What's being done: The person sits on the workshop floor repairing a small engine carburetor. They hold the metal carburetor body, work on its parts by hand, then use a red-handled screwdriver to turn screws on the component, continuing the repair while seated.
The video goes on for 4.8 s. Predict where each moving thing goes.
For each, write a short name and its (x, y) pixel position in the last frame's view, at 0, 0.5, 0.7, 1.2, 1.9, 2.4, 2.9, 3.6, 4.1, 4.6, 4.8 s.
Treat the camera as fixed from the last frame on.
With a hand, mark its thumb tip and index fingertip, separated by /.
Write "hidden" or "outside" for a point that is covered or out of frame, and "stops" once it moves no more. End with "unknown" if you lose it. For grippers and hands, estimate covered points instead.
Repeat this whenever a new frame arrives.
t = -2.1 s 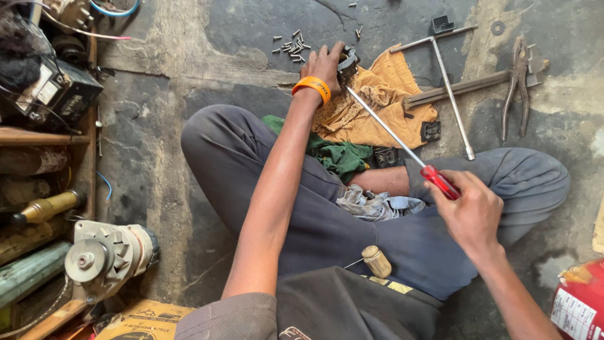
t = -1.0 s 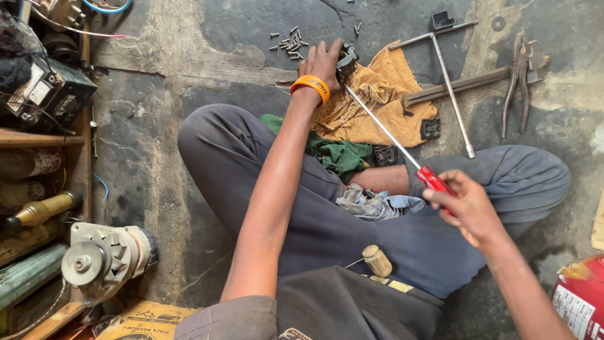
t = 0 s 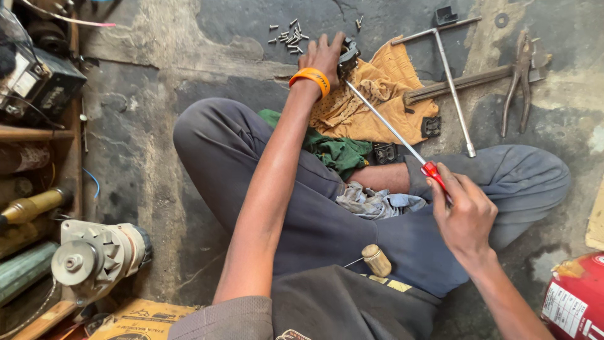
red-handled screwdriver: (401, 141) (392, 148) (398, 141) (392, 156) (385, 154) (389, 155) (392, 147) (376, 151) (379, 166) (381, 154) (374, 164)
dark metal carburetor body: (346, 56) (343, 55) (345, 57) (345, 58) (338, 59) (342, 63) (338, 62) (333, 62) (340, 67) stops
left hand: (328, 75)/(340, 39) (327, 72)/(336, 39) (328, 74)/(339, 41) (328, 77)/(339, 40) (321, 76)/(332, 42) (324, 79)/(335, 45) (322, 80)/(333, 45) (319, 82)/(329, 44) (322, 86)/(335, 48) (325, 86)/(333, 45) (330, 88)/(336, 48)
right hand: (435, 186)/(447, 177) (412, 191)/(414, 182) (429, 184)/(438, 168) (412, 200)/(412, 191) (405, 193)/(404, 188) (428, 187)/(410, 186) (422, 191)/(431, 172) (398, 199)/(408, 186) (412, 197)/(389, 197) (401, 199)/(410, 178) (401, 201)/(397, 191)

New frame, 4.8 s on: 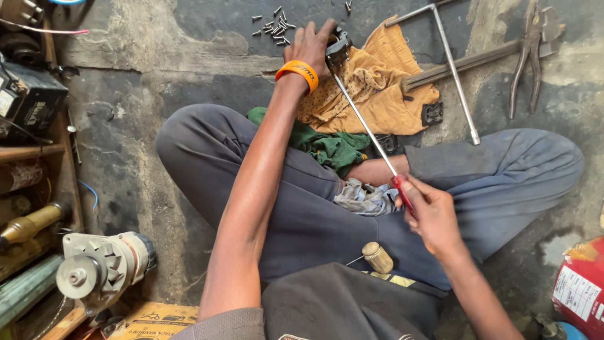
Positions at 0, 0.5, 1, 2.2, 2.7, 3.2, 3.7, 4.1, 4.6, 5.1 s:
red-handled screwdriver: (377, 147) (387, 130) (385, 148) (381, 142) (370, 141) (370, 129) (385, 124) (383, 123) (393, 118) (396, 120)
dark metal carburetor body: (336, 46) (332, 40) (339, 46) (333, 35) (332, 43) (328, 40) (337, 29) (336, 30) (338, 30) (342, 32)
left hand: (328, 70)/(332, 27) (322, 61)/(328, 19) (332, 70)/(334, 24) (325, 60)/(329, 16) (327, 68)/(329, 22) (329, 61)/(324, 17) (342, 57)/(335, 11) (341, 58)/(332, 12) (339, 56)/(330, 16) (338, 54)/(330, 21)
right hand: (406, 184)/(402, 174) (415, 174)/(426, 155) (420, 183)/(403, 182) (410, 169)/(387, 173) (393, 181)/(390, 168) (404, 182)/(399, 170) (408, 168)/(414, 148) (407, 171)/(416, 149) (421, 166)/(431, 141) (428, 178)/(439, 153)

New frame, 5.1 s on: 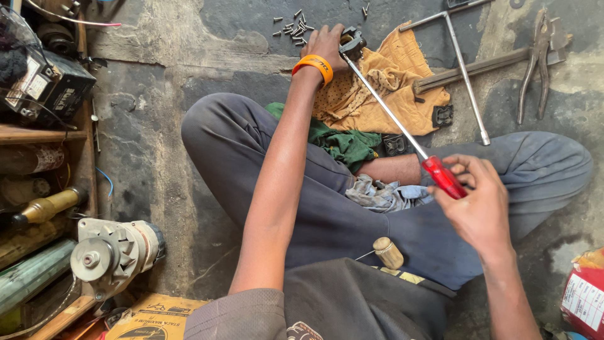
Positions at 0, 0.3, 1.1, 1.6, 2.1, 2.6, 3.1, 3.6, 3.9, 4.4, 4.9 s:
red-handled screwdriver: (403, 128) (412, 128) (398, 142) (397, 143) (412, 139) (413, 143) (416, 144) (411, 145) (411, 140) (402, 139) (403, 134)
dark metal carburetor body: (351, 44) (352, 45) (351, 49) (352, 48) (358, 48) (365, 47) (367, 47) (365, 47) (364, 49) (358, 50) (355, 49)
left hand: (347, 66)/(340, 34) (349, 66)/(340, 36) (342, 70)/(339, 38) (347, 66)/(342, 37) (347, 71)/(347, 39) (353, 68)/(354, 36) (355, 73)/(357, 37) (354, 73)/(354, 35) (353, 73)/(354, 37) (349, 74)/(349, 39) (346, 72)/(344, 39)
right hand: (434, 187)/(445, 162) (447, 175)/(462, 155) (445, 184)/(427, 183) (439, 187)/(426, 179) (445, 190)/(457, 179) (439, 199)/(442, 179) (462, 185)/(438, 187) (454, 189)/(436, 192) (436, 200)/(452, 192) (424, 194)/(437, 184) (426, 187)/(445, 180)

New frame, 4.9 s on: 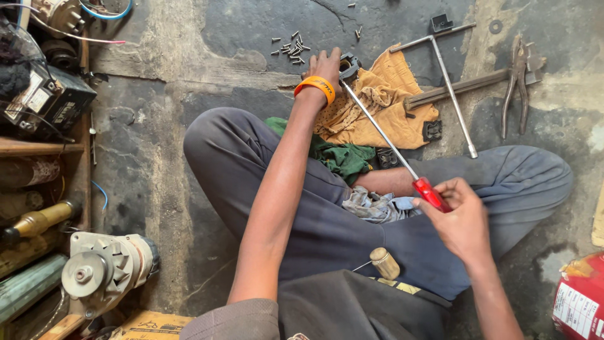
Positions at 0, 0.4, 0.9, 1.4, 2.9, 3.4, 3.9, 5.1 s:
red-handled screwdriver: (394, 148) (397, 158) (407, 149) (394, 161) (366, 99) hidden hidden (393, 148)
dark metal carburetor body: (346, 68) (346, 68) (351, 68) (347, 69) (343, 59) (340, 57) (349, 61) (344, 73)
left hand: (338, 89)/(336, 59) (337, 89)/(336, 59) (340, 88)/(339, 62) (335, 88)/(333, 62) (338, 68)/(339, 34) (337, 72)/(333, 40) (350, 78)/(343, 46) (344, 94)/(340, 63)
right hand: (418, 201)/(435, 193) (435, 186)/(421, 195) (443, 193)/(450, 177) (417, 207)/(414, 203) (415, 116)/(423, 96) unknown

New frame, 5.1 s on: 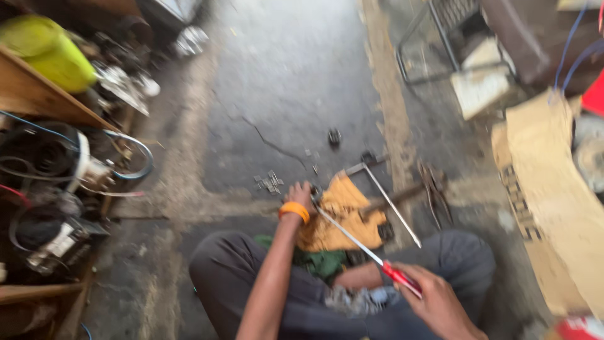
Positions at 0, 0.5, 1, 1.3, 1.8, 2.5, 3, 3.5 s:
red-handled screwdriver: (369, 252) (383, 270) (384, 200) (328, 200) (329, 196) (329, 188) (331, 186) (361, 193)
dark metal carburetor body: (312, 194) (306, 197) (299, 197) (299, 197) (299, 197) (299, 197) (304, 184) hidden
left hand: (316, 210)/(308, 185) (310, 208)/(293, 191) (345, 197)/(341, 208) (334, 203)/(336, 207) (336, 194)/(327, 195) (332, 182)/(327, 180) (306, 181)/(299, 167) (309, 193)/(298, 164)
right hand: (400, 284)/(396, 264) (399, 319)/(387, 302) (337, 276)/(340, 261) (318, 276)/(320, 258) (317, 257)/(315, 244) (318, 230)/(316, 225) (320, 221)/(317, 217) (367, 230)/(365, 229)

